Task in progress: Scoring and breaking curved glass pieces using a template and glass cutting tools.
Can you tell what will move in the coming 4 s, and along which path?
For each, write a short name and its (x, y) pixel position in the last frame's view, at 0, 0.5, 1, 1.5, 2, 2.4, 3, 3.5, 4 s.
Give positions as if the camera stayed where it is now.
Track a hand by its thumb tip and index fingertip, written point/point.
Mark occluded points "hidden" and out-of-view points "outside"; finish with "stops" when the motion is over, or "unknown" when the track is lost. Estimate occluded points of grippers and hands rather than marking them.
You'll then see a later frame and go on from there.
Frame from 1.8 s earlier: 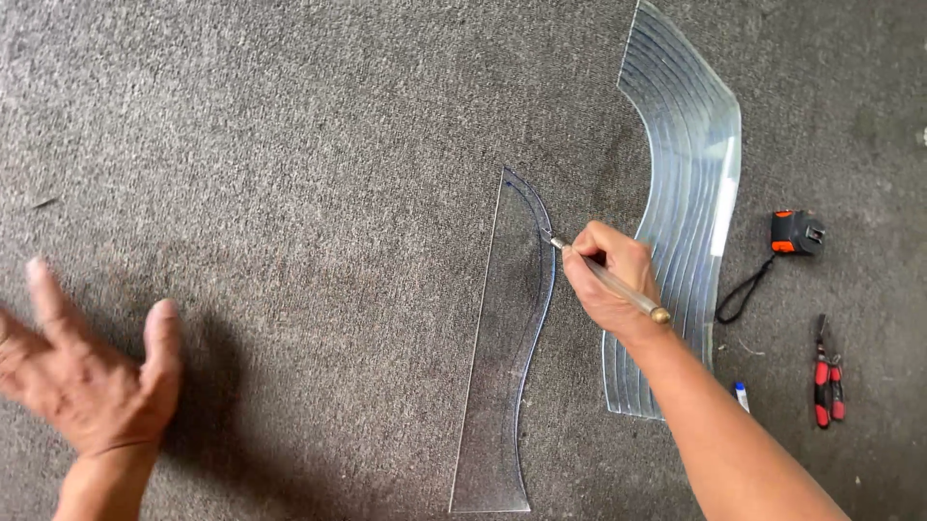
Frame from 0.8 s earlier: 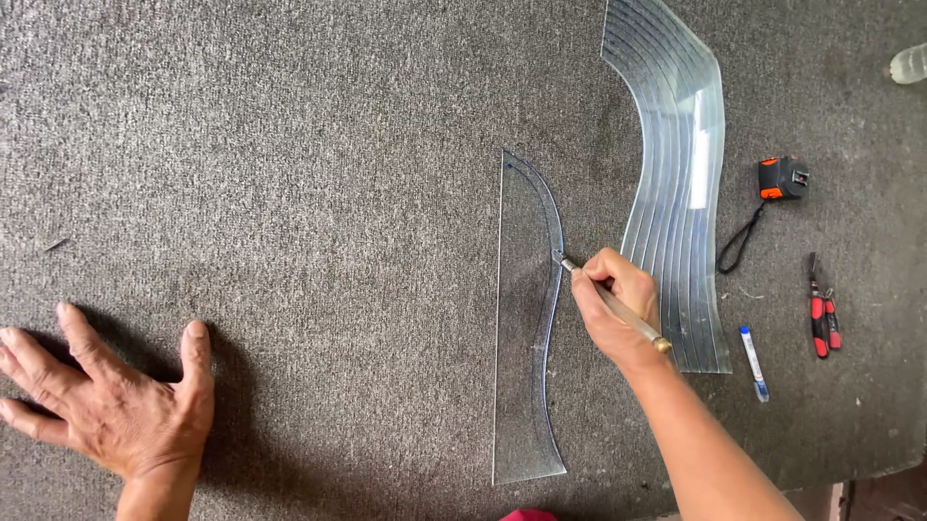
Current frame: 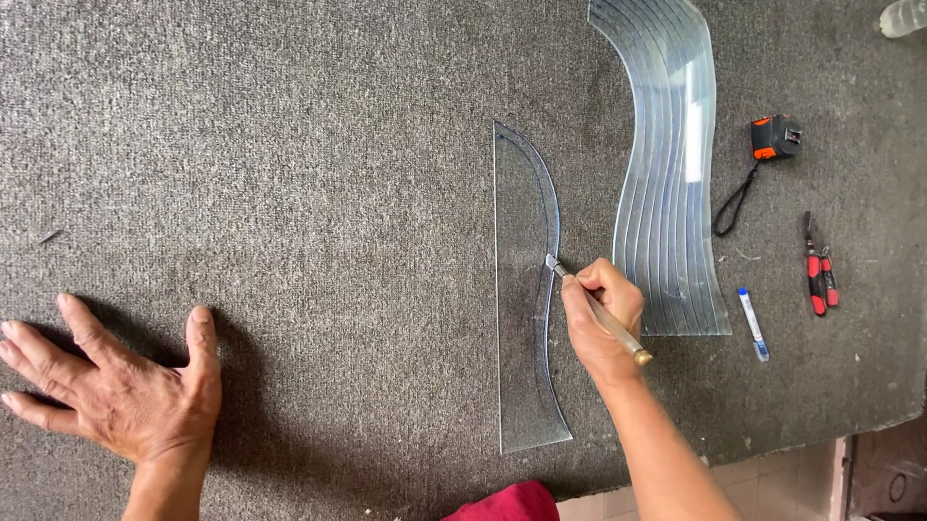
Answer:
glass cutter with brass end: (601, 313) (594, 347) (584, 384) (590, 417) (602, 439) (616, 461) (626, 495) (669, 366) (646, 361)
glass sheet with one wavy edge: (526, 294) (526, 294) (526, 294) (526, 294) (526, 294) (526, 294) (526, 294) (544, 252) (574, 234)
left hand: (201, 310)/(62, 297) (201, 309)/(64, 296) (212, 306)/(72, 292) (211, 314)/(66, 303) (199, 319)/(67, 301) (201, 307)/(74, 278) (281, 349)/(206, 335) (509, 401)/(497, 390) (550, 354)/(549, 354)
right hand: (567, 277)/(576, 295) (562, 307)/(571, 329) (553, 345)/(560, 367) (554, 374)/(568, 396) (564, 399)/(583, 417) (576, 423)/(598, 440) (589, 465)/(611, 473) (672, 373)/(673, 363) (658, 361)/(648, 358)

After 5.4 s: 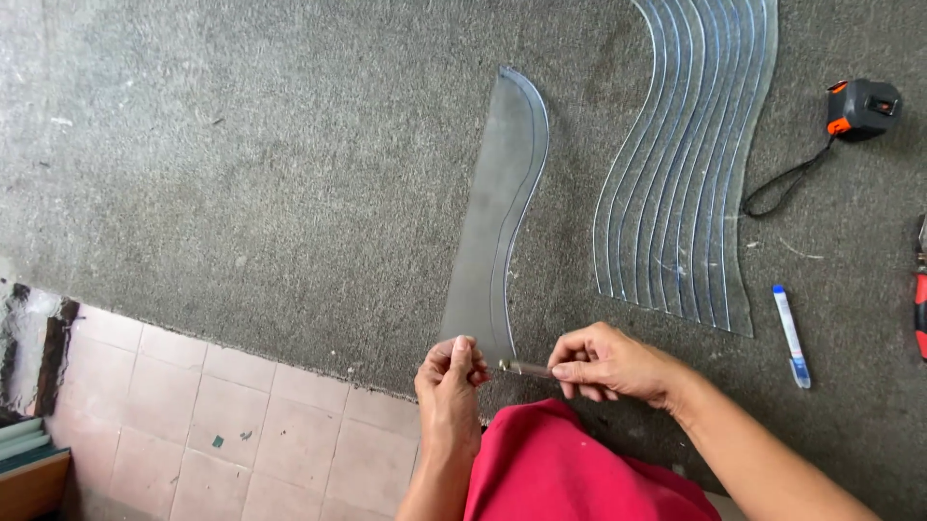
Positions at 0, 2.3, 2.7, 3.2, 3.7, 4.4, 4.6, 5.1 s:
glass cutter with brass end: (550, 373) (591, 260) (674, 329) (764, 338) (768, 342) (784, 276) (801, 299) (733, 256)
glass sheet with one wavy edge: (491, 223) (490, 206) (490, 206) (490, 206) (490, 206) (504, 243) (513, 245) (503, 239)
narrow wavy glass strip: hidden (602, 131) (606, 135) (626, 134) (623, 125) stops
right hand: (559, 366)/(560, 374) (569, 275)/(596, 301) (661, 336)/(669, 342) (746, 336)/(753, 350) (746, 338)/(754, 348) (766, 290)/(764, 299) (772, 288)/(741, 297) (696, 245)/(690, 254)

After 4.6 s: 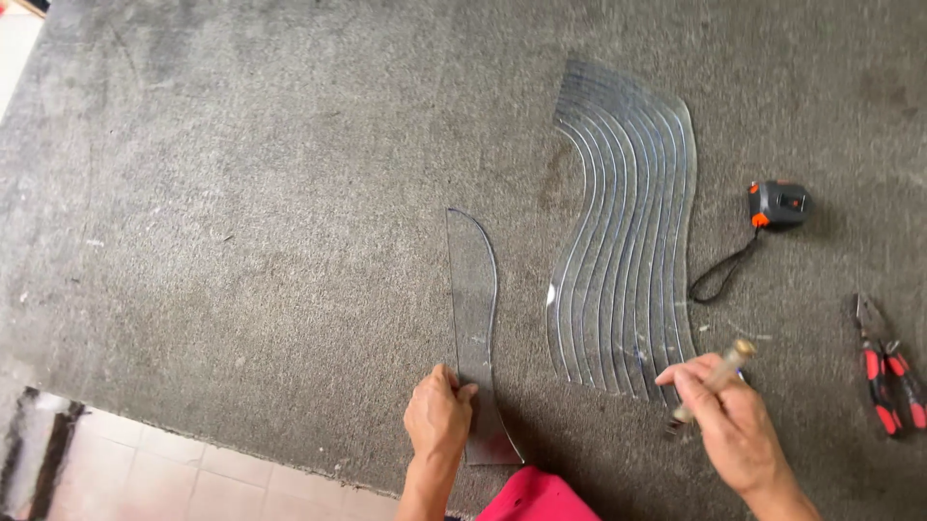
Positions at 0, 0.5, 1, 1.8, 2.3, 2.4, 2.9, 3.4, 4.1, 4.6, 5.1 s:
glass cutter with brass end: (710, 386) (638, 353) (489, 245) (431, 204) (424, 205) (424, 203) (428, 208) (437, 215) (458, 238) (457, 259) (460, 283)
glass sheet with one wavy edge: (475, 333) (454, 323) stops
left hand: (471, 384)/(450, 386) (429, 366)/(403, 308) (414, 371)/(405, 304) (412, 371)/(405, 301) (414, 368)/(407, 300) stops
right hand: (685, 376)/(664, 384) (609, 343)/(607, 350) (464, 253)/(464, 253) (406, 216)/(419, 214) (401, 217)/(412, 210) (402, 217)/(412, 211) (405, 217)/(416, 210) (413, 219)/(424, 216) (433, 232)/(443, 235) (434, 245)/(443, 255) (440, 263)/(446, 275)

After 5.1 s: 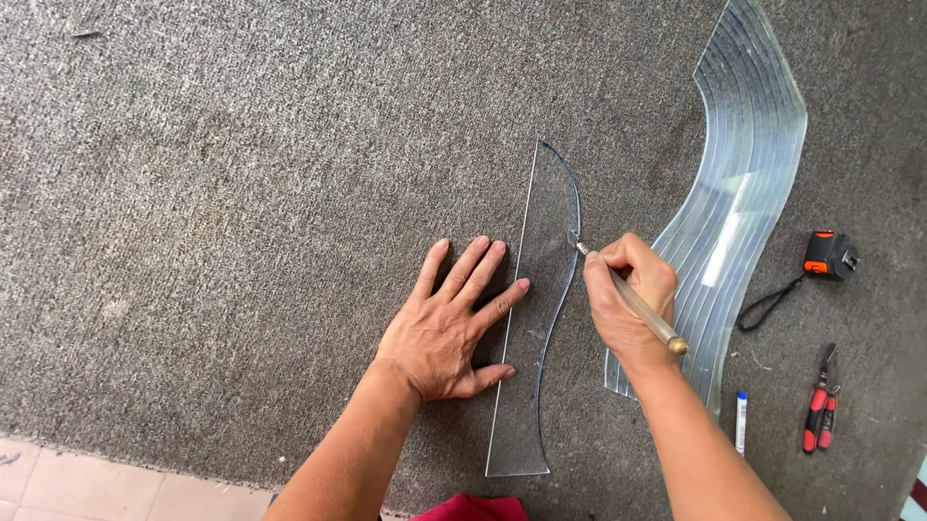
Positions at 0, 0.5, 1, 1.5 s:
glass cutter with brass end: (630, 297) (618, 332) (606, 375) (595, 415)
right hand: (593, 255)/(601, 276) (586, 287)/(593, 312) (576, 326)/(579, 353) (564, 365)/(568, 391)

